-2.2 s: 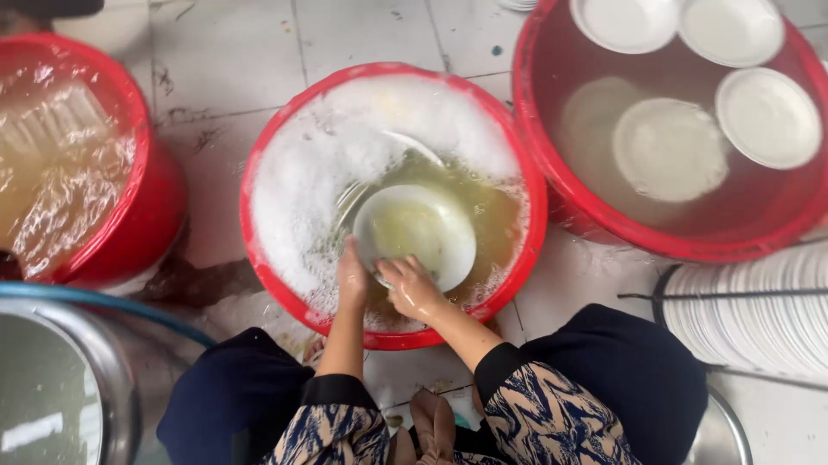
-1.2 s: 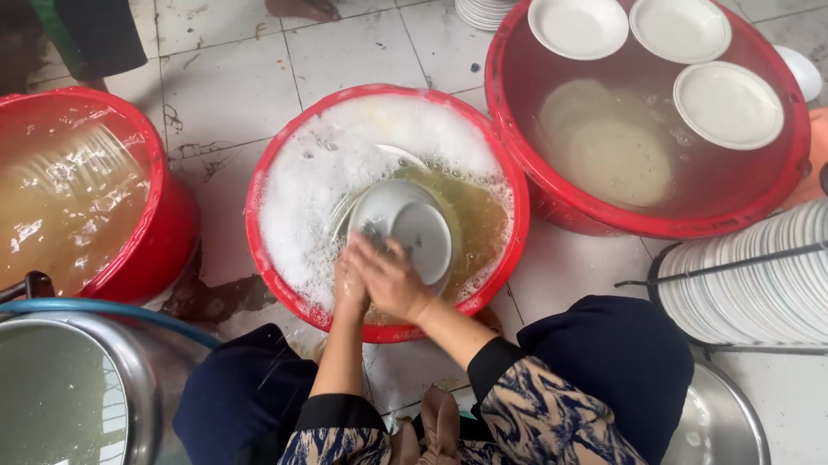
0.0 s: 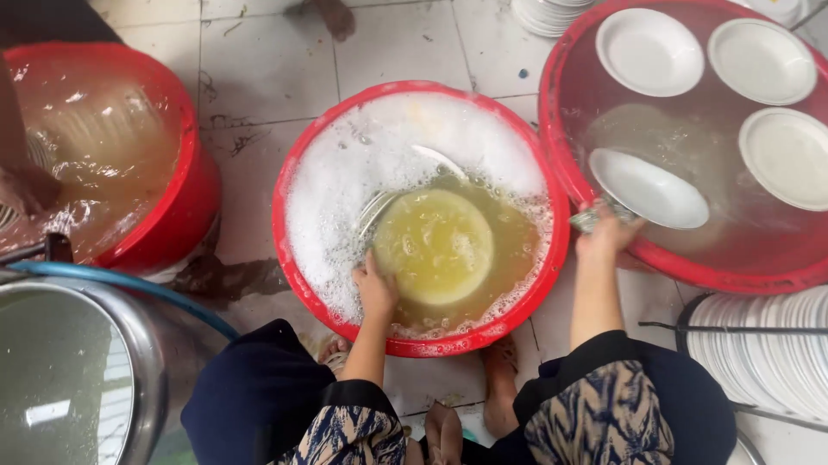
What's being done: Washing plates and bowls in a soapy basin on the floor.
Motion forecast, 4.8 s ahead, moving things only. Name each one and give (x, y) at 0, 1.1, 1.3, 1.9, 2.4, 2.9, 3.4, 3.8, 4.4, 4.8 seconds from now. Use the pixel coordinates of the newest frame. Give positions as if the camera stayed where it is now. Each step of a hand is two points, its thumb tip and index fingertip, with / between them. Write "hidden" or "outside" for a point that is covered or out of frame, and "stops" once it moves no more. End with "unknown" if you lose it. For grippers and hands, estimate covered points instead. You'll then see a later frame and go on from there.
white plate: (649, 189) (686, 184) (686, 184) (686, 184) (686, 184) (686, 184) hidden hidden hidden hidden
white plate: (433, 245) (438, 255) (432, 243) (435, 225) (433, 236) (485, 209) (637, 180) (656, 167) (688, 145) (707, 132)
white bowl: hidden hidden hidden hidden hidden hidden (433, 252) (421, 266) (425, 263) (440, 265)
green scouring pad: (595, 216) hidden hidden hidden hidden hidden (587, 208) (539, 230) (461, 266) (415, 286)
left hand: (393, 273)/(370, 249) (382, 270)/(378, 261) (372, 238)/(382, 243) (371, 225)/(382, 224) (388, 232)/(399, 232) (480, 259)/(488, 249) (385, 263)/(371, 245) (397, 268)/(381, 257) (398, 271)/(384, 263) (398, 257)/(396, 263)
right hand: (597, 201)/(627, 194) (406, 276)/(414, 239) (412, 295)/(401, 258) (500, 204)/(510, 193) (417, 204)/(409, 184) (495, 240)/(486, 233) (602, 195)/(612, 187) (439, 254)/(444, 215) (459, 292)/(459, 268) (428, 305)/(412, 262)

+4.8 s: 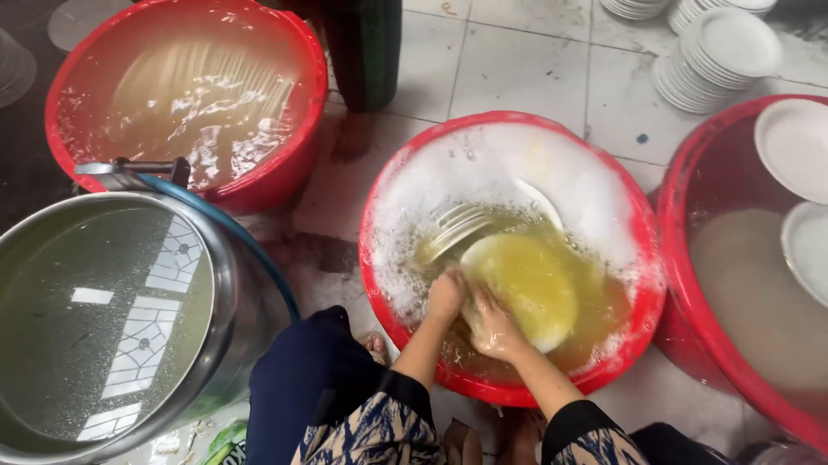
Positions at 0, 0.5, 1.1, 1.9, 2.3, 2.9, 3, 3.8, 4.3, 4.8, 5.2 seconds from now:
white bowl: (519, 292) (536, 272) (516, 250) (589, 259) (745, 305) (780, 307) stops
white bowl with yellow sticker: hidden hidden hidden hidden (496, 291) (506, 294) (503, 293) (506, 294) (539, 282) (514, 257) (530, 286)
green scouring pad: (474, 305) (629, 281) (514, 268) (655, 314) (706, 331) hidden hidden hidden (565, 276) (550, 292) hidden
left hand: (460, 272)/(456, 276) (476, 258)/(484, 265) (483, 250)/(488, 253) (591, 327)/(604, 317) (447, 290)/(436, 269) (440, 289)/(434, 276) (438, 285)/(433, 282) (448, 279)/(442, 278) (475, 261)/(480, 270) (456, 245)/(469, 247) (486, 263)/(490, 277)
right hand: (481, 327)/(477, 280) (596, 271)/(605, 257) (490, 292)/(499, 266) (662, 308)/(652, 274) (744, 331)/(746, 315) (511, 282)/(531, 254) (498, 290)/(509, 259) (469, 311)/(477, 283) (547, 285)/(561, 264) (527, 311)/(546, 286) (604, 219)/(594, 212)

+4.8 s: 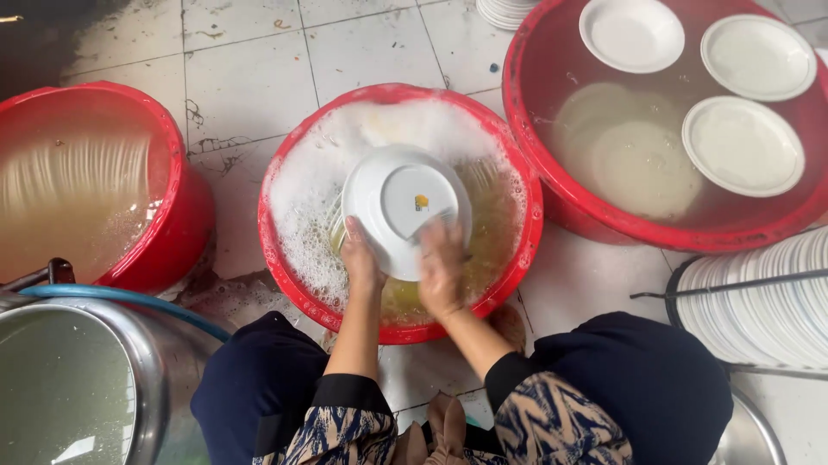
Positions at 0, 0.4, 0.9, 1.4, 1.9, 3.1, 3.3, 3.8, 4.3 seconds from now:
white bowl with yellow sticker: (406, 212) (421, 231) (435, 242) (445, 253) (411, 213) (398, 234) (409, 252) (399, 234) (405, 232)
green scouring pad: (436, 226) hidden hidden hidden (413, 232) (474, 223) (480, 215) hidden hidden
left hand: (349, 221)/(367, 220) (377, 226)/(391, 237) (391, 231)/(402, 239) (402, 229)/(412, 232) (385, 222)/(395, 226) (370, 245)/(369, 239) (379, 263)/(374, 255) (378, 267)/(374, 250) (386, 265)/(379, 249)
right hand: (426, 250)/(430, 222) (452, 148)/(450, 147) (485, 166)/(480, 172) (429, 170)/(436, 184) (421, 247)/(437, 219) (470, 241)/(463, 212) (473, 230)/(471, 206) (427, 268)/(422, 263) (391, 242)/(385, 228)

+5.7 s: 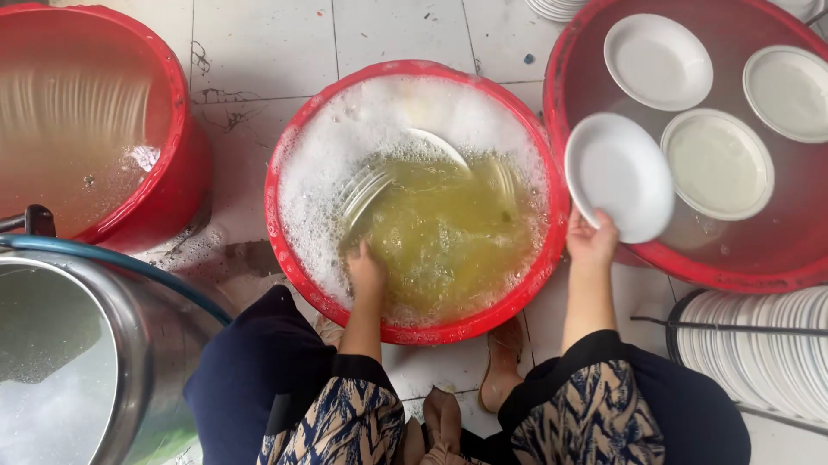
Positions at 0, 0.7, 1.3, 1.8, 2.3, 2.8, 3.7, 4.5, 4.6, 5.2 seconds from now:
white bowl with yellow sticker: (618, 177) (710, 149) stops
white bowl with dark rim line: hidden (433, 251) (433, 261) (429, 235) (492, 211) (463, 197) (569, 172) (696, 116) stops
green scouring pad: hidden hidden hidden (394, 274) (536, 208) (536, 218) (535, 233) hidden hidden hidden
left hand: (375, 255)/(367, 240) (389, 256)/(386, 256) (384, 267)/(381, 264) (373, 231)/(372, 230) (408, 203)/(407, 210) (400, 197)/(414, 204) (512, 246)/(520, 218) (378, 257)/(365, 233) (379, 253)/(363, 233) (381, 271)/(363, 254)
right hand: (602, 208)/(597, 202) (434, 222)/(438, 222) (445, 272)/(435, 258) (395, 283)/(396, 248) (524, 194)/(529, 184) (442, 223)/(459, 198) (562, 215)/(554, 206) (457, 220)/(446, 224) (452, 235)/(442, 242) (458, 274)/(468, 265)

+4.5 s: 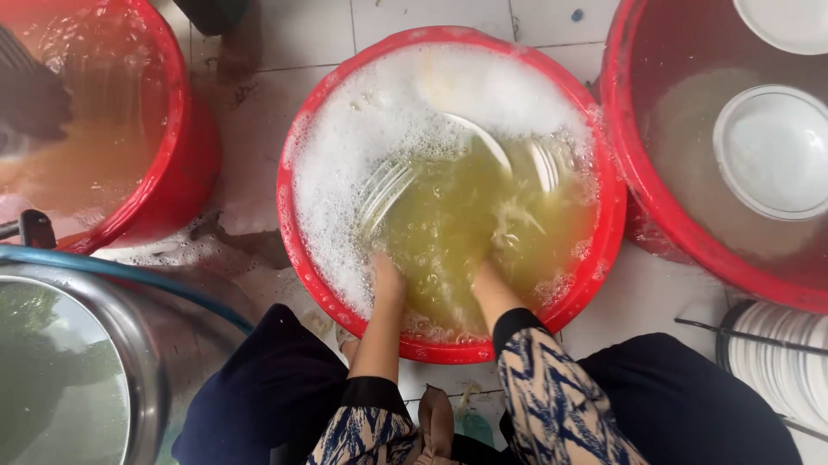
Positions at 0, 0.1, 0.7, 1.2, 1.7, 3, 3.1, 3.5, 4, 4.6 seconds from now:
white plate: hidden hidden (452, 260) (443, 241) (428, 246) (452, 230) (446, 228) (431, 238) (430, 239) (530, 220)
left hand: (389, 252)/(376, 226) (390, 248)/(374, 225) (393, 265)/(374, 246) (385, 259)/(365, 239) (384, 263)/(368, 250) (379, 211)/(384, 221) (374, 211)/(386, 215) (399, 213)/(402, 218) (394, 221)/(402, 226) (549, 282)/(544, 268)
right hand: (477, 215)/(465, 217) (471, 232)/(460, 237) (476, 274)/(486, 262) (442, 280)/(443, 279) (481, 254)/(484, 239) (515, 217)/(513, 213) (522, 214)/(518, 214) (502, 259)/(508, 234) (458, 194)/(455, 184) (573, 240)/(546, 237)

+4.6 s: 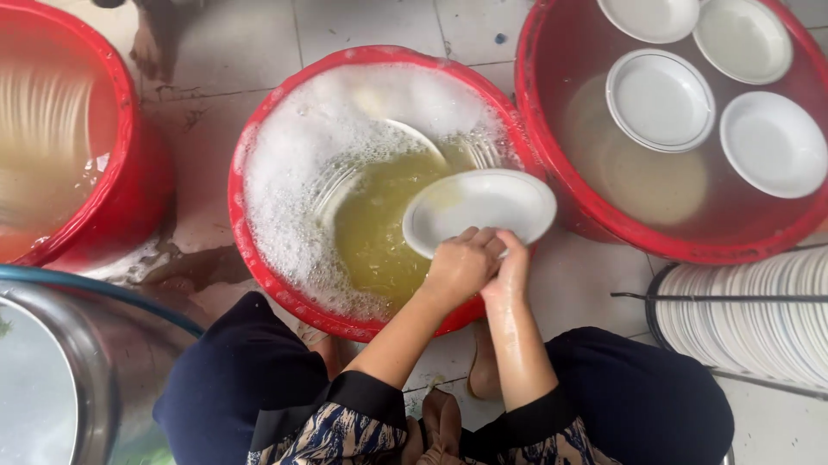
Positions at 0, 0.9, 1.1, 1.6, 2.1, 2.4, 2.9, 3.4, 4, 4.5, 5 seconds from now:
white plate: (480, 214) (639, 164) (639, 164) (639, 164) (639, 164) (639, 164) hidden hidden hidden hidden hidden
white bowl: hidden hidden hidden (415, 259) (392, 228) (396, 229) (405, 230) (385, 220) (517, 175) (599, 102) (599, 102)
green scouring pad: hidden (460, 210) hidden hidden hidden hidden (373, 232) (447, 237) (526, 242) (531, 193) hidden
left hand: (495, 258)/(490, 247) (344, 254)/(342, 251) (368, 254)/(362, 245) (365, 275)/(359, 273) (334, 230)/(368, 231) (352, 218)/(361, 223) (372, 229)/(373, 228) (376, 213)/(382, 220) (442, 218)/(445, 210) (355, 265)/(348, 250) (344, 267)/(324, 248)
right hand: (514, 222)/(492, 224) (455, 221)/(471, 188) (415, 214)/(427, 207) (452, 301)/(452, 299) (374, 282)/(374, 248) (416, 226)/(418, 210) (385, 248)/(380, 231) (423, 233)/(436, 236) (543, 218)/(538, 207) (528, 191)/(569, 170) (397, 228)/(403, 212)

